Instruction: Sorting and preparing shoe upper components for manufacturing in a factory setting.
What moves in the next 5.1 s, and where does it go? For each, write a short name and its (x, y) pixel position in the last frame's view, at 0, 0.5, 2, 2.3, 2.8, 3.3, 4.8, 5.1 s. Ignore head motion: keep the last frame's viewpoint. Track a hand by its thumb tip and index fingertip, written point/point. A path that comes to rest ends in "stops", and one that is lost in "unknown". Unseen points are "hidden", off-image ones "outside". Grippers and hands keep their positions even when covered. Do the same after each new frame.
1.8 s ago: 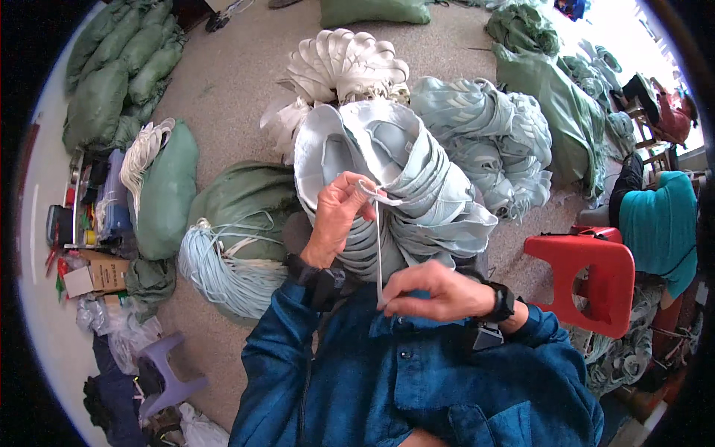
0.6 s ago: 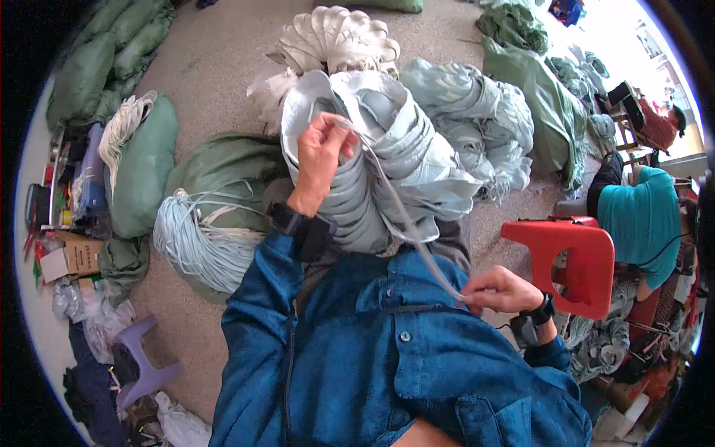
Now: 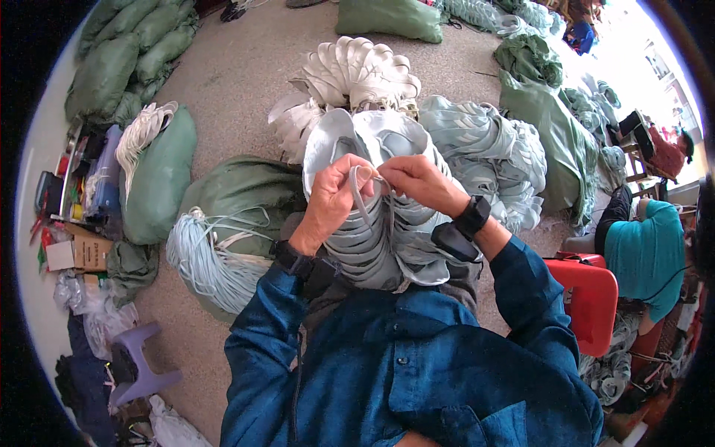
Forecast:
pale tying lace: (366, 184) (369, 184) (364, 181) (358, 191) (368, 197) (362, 185) (382, 164) (376, 159)
left hand: (371, 169)/(375, 174) (371, 170)/(373, 174) (360, 165)/(371, 173) (353, 177)/(371, 177) (362, 190)/(369, 194) (351, 184)/(359, 166) (382, 199)/(379, 180) (383, 188)/(383, 178)
right hand: (387, 176)/(383, 182) (391, 172)/(387, 181) (392, 167)/(388, 171) (368, 166)/(361, 165) (368, 161)/(362, 163) (371, 182)/(364, 186) (389, 154)/(394, 154) (390, 141)/(396, 146)

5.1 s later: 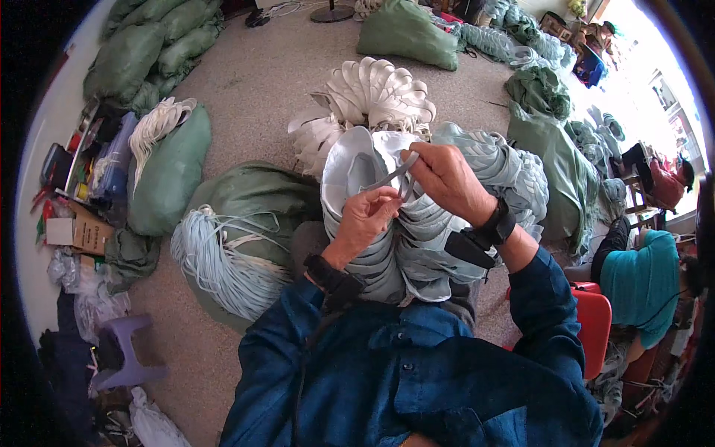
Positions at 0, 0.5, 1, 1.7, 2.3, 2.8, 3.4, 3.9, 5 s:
bundle of light blue shoe uppers: (394, 223) (394, 223) (394, 223) (394, 223) (394, 223) (394, 223) (394, 223) (394, 223) (372, 209)
pale tying lace: (395, 177) (397, 184) (406, 199) (403, 226) (390, 207) (391, 207) (388, 212) (379, 216) (277, 214)
left hand: (398, 204)/(398, 195) (411, 204)/(394, 205) (385, 193)/(402, 194) (387, 193)/(389, 186) (395, 194)/(384, 192) (385, 210)/(385, 215) (372, 188)/(382, 207) (374, 199)/(376, 220) (257, 219)/(267, 220)
right hand: (412, 161)/(416, 166) (411, 175)/(412, 195) (442, 190)/(435, 213) (439, 188)/(431, 175) (405, 191)/(395, 189) (423, 188)/(420, 182) (420, 191)/(412, 199) (414, 162)/(416, 179) (476, 258)/(471, 228)

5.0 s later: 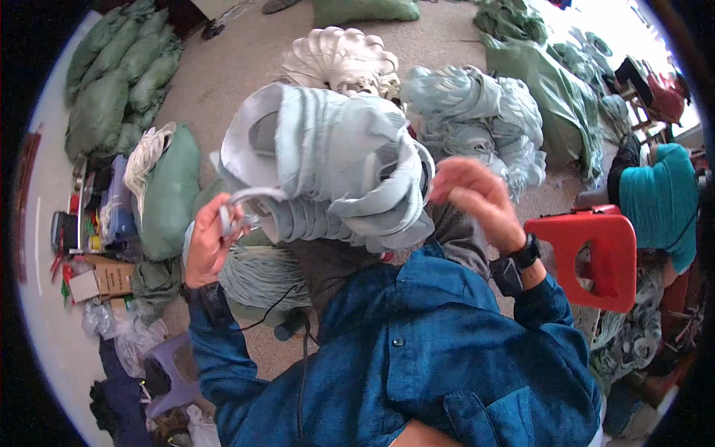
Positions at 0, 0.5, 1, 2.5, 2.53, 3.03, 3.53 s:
bundle of light blue shoe uppers: (330, 168) (300, 221) (308, 244) (385, 209) (392, 204) stops
pale tying lace: (246, 199) (216, 268) hidden hidden hidden hidden hidden
left hand: (228, 209)/(238, 207) (212, 257)/(230, 247) (213, 276)/(234, 251) (285, 238)/(271, 220) (288, 235)/(275, 216) (313, 231)/(305, 211) (294, 229)/(309, 219)
right hand: (456, 193)/(443, 162) (403, 213)/(388, 184) (448, 266)/(427, 226) (527, 224)/(507, 218) (537, 227)/(516, 219) (495, 228)/(480, 219) (489, 210)/(477, 205)

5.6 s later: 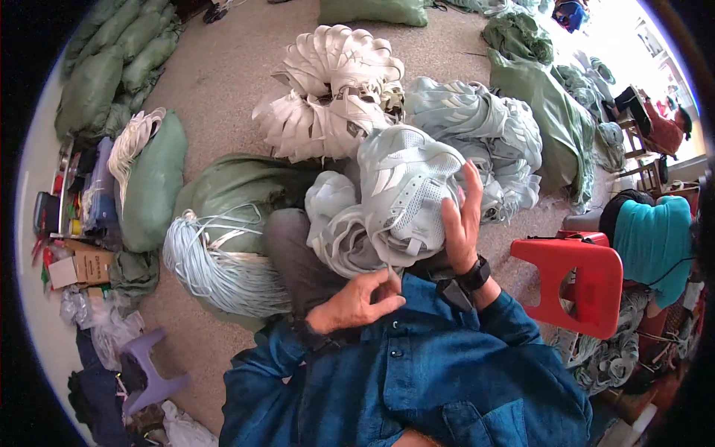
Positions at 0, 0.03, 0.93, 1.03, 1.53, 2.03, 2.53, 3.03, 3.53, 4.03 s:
left hand: (400, 297)/(392, 289) (395, 294)/(390, 283) (361, 222)/(344, 198) (372, 224)/(350, 200) (355, 228)/(347, 207) (353, 172)/(358, 172) (409, 159)/(412, 164) (394, 163)/(399, 163) (376, 164)/(381, 158) (399, 242)/(384, 189)
right hand: (446, 202)/(464, 164) (451, 198)/(468, 163) (425, 154)/(417, 157) (428, 165)/(419, 163) (450, 218)/(444, 197) (469, 182)/(454, 169) (476, 135)/(464, 136) (417, 154)/(422, 154) (403, 157)/(409, 161) (410, 140)/(412, 145)

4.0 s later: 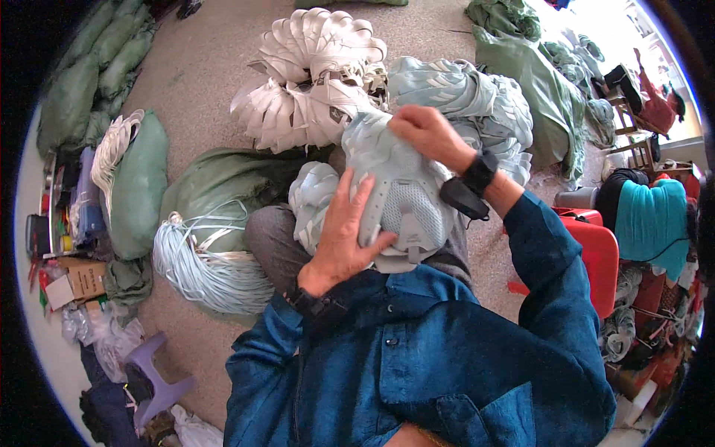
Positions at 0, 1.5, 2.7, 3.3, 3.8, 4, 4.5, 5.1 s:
bundle of light blue shoelaces: (204, 266) (204, 266) (207, 271) (188, 281) (209, 304) (238, 350) (282, 403) (450, 300)
left hand: (392, 232)/(373, 177) (352, 208)/(336, 179) (164, 222)/(156, 229) (152, 274)/(154, 265) (193, 321)/(176, 269) (235, 336)/(221, 270) (194, 333)/(280, 284) (297, 311)/(329, 304)
right hand: (398, 122)/(400, 127) (435, 213)/(430, 209) (429, 202)/(422, 171) (430, 199)/(423, 171) (305, 305)/(235, 238) (294, 362)/(217, 281) (358, 391)/(280, 328) (581, 242)/(597, 191)

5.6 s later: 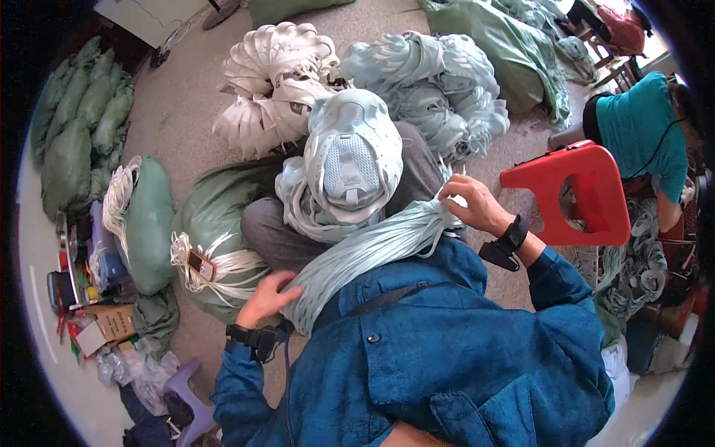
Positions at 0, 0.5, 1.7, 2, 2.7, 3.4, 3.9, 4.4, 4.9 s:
bundle of light blue shoe uppers: (341, 168) (341, 168) (341, 168) (341, 168) (348, 159) stops
bundle of light blue shoelaces: (374, 248) (402, 228) (407, 236) stops
single light blue shoelace: hidden hidden (400, 182) (399, 201) (404, 204) (401, 187) (399, 182) (394, 190) (393, 189)
left hand: (302, 288)/(300, 278) (412, 246)/(417, 229) (269, 212)/(267, 218) (302, 252)/(293, 248) (348, 195)/(342, 177) (392, 203)/(387, 192) (397, 205)/(389, 186) (392, 208)/(391, 191) (381, 194)/(391, 183)
right hand: (448, 203)/(444, 198) (435, 221)/(431, 215) (533, 149)/(528, 173) (516, 128)/(511, 151) (401, 182)/(390, 192) (408, 186)/(401, 182) (404, 177)/(400, 172) (401, 175)/(403, 172) (393, 187)/(412, 180)

